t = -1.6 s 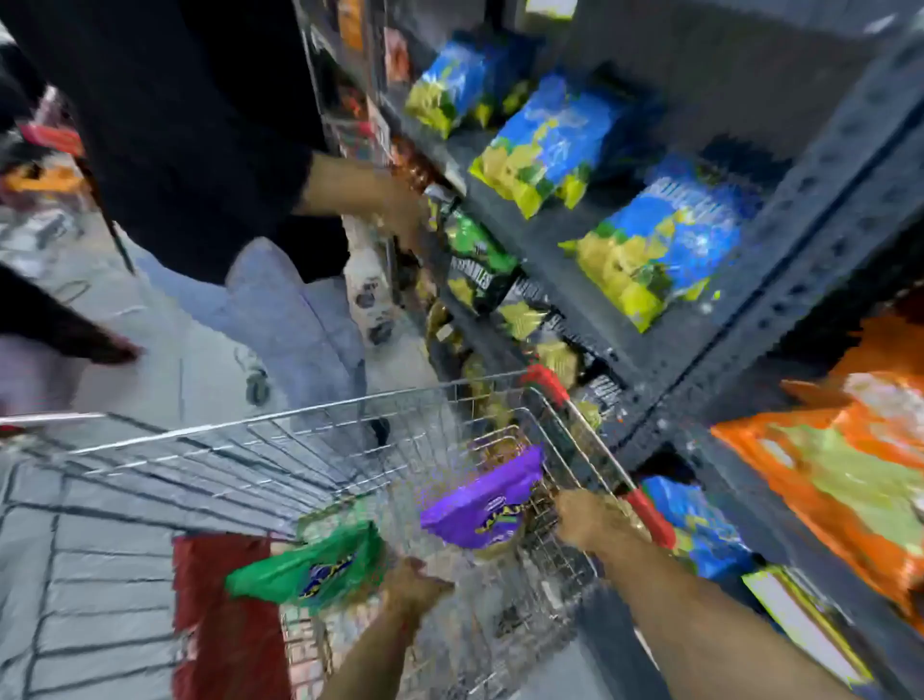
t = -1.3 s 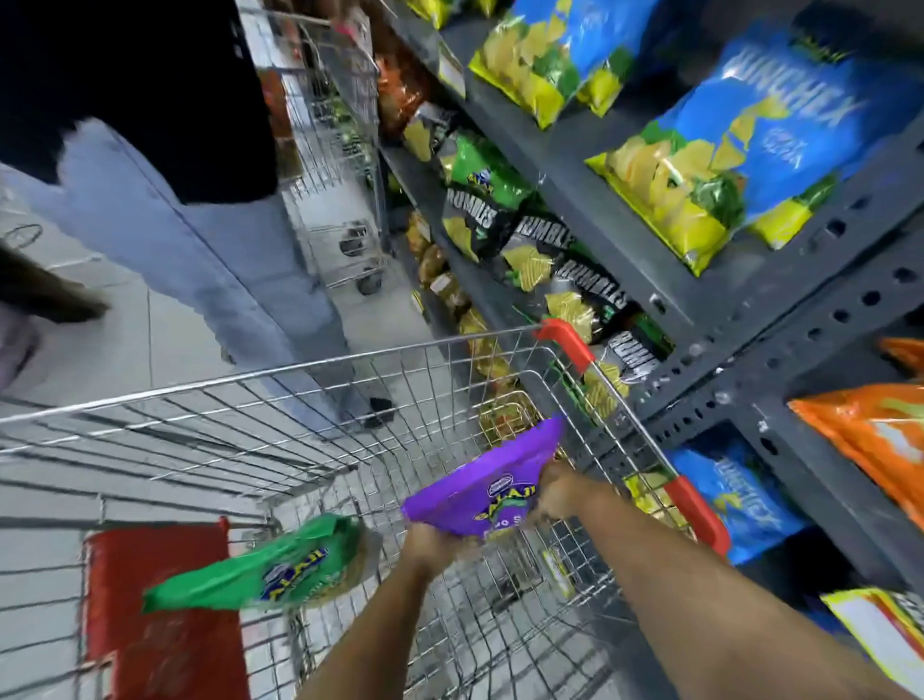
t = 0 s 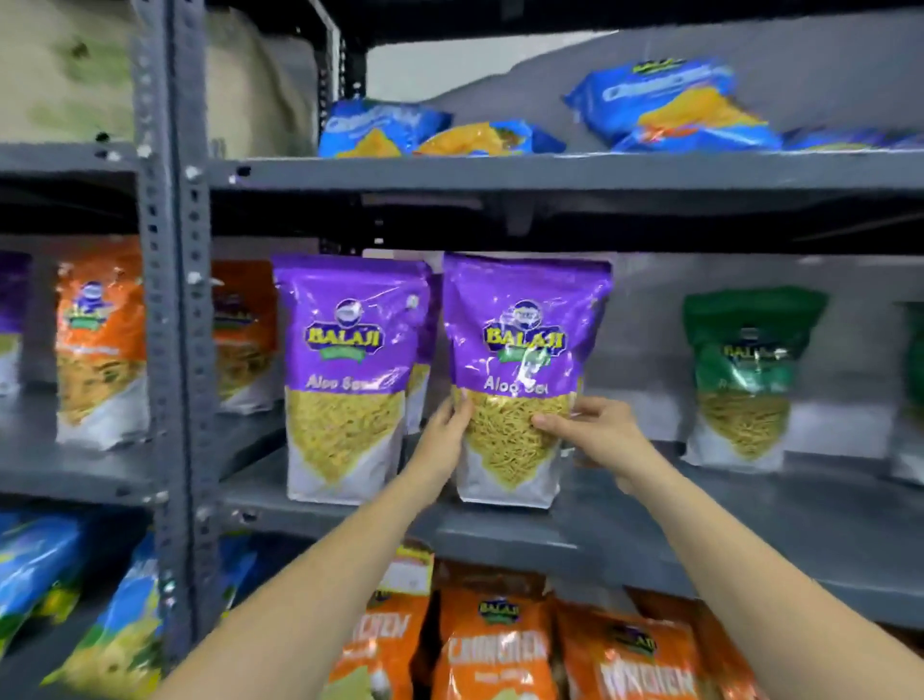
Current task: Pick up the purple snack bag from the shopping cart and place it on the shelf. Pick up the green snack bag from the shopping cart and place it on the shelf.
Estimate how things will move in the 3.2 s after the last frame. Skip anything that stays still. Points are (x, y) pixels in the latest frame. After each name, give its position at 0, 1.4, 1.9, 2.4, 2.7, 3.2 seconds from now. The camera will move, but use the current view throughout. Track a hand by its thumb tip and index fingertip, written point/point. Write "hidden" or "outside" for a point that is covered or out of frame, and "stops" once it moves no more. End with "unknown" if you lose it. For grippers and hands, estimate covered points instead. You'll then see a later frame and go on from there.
purple Balaji Aloo Sev bag: (517, 378) hidden hidden hidden hidden (548, 403)
green Balaji Ratlami Sev bag: outside outside outside outside outside (394, 493)
left hand: (469, 403)/(476, 394) outside unknown
right hand: (530, 419)/(543, 419) outside outside outside outside (440, 544)/(437, 537)

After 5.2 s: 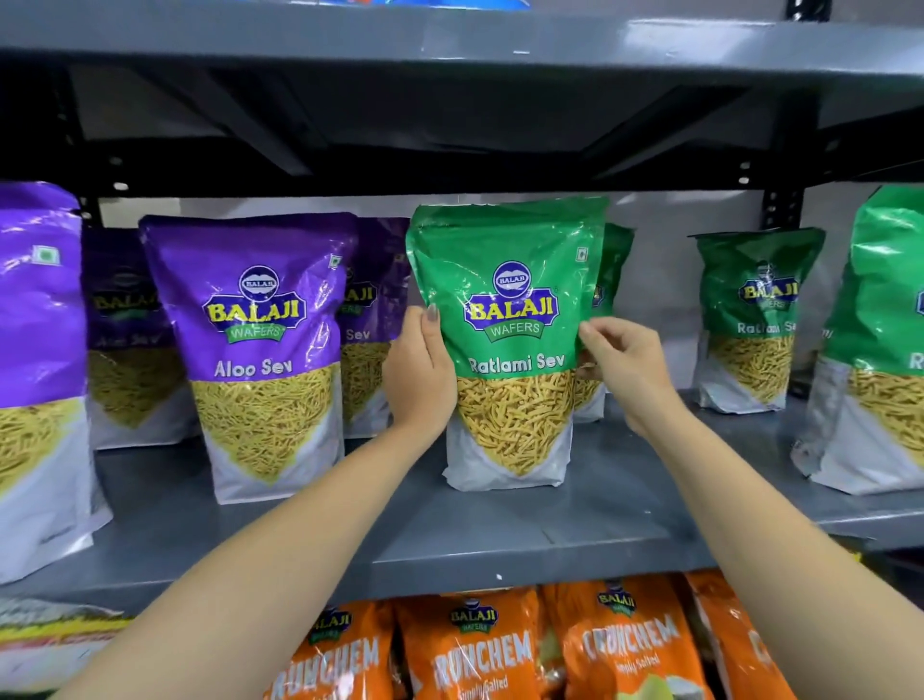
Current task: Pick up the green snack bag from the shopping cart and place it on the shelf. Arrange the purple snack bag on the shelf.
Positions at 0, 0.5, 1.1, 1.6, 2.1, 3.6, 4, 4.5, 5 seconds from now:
purple Balaji Aloo Sev bag: (260, 357) (260, 357) (260, 357) (260, 357) (260, 357) (277, 358) (323, 358) (326, 358) (318, 358)
green Balaji Ratlami Sev bag: (508, 343) (509, 344) (553, 340) (627, 332) (639, 339) (581, 359) stops
left hand: (426, 310)/(436, 337) (422, 336)/(428, 355) (541, 378)/(509, 356) (613, 400)/(559, 365) (655, 464)/(568, 419) (241, 392)/(250, 382) (265, 377)/(300, 394) (248, 328)/(269, 355) (242, 332)/(262, 355)
right hand: (584, 330)/(570, 335) (583, 348)/(580, 339) (574, 433)/(574, 394) (645, 440)/(633, 393) (663, 471)/(637, 422) (292, 445)/(317, 400) (325, 403)/(365, 378) (388, 326)/(383, 323) (399, 326)/(401, 319)

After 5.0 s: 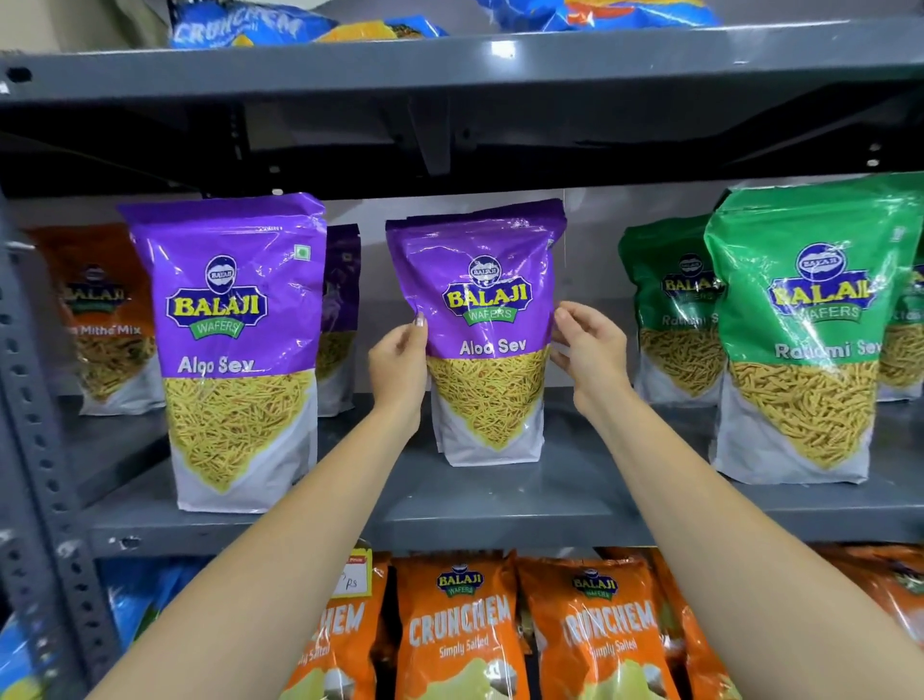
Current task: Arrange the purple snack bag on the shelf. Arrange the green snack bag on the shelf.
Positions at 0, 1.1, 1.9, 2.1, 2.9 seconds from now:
left hand: (424, 317)/(437, 337) (494, 455)/(480, 416) (195, 391)/(182, 396) (207, 399)/(197, 403) (621, 451)/(578, 389)
right hand: (553, 312)/(552, 306) (523, 462)/(519, 401) (234, 450)/(302, 390) (246, 444)/(296, 394) (868, 358)/(917, 317)

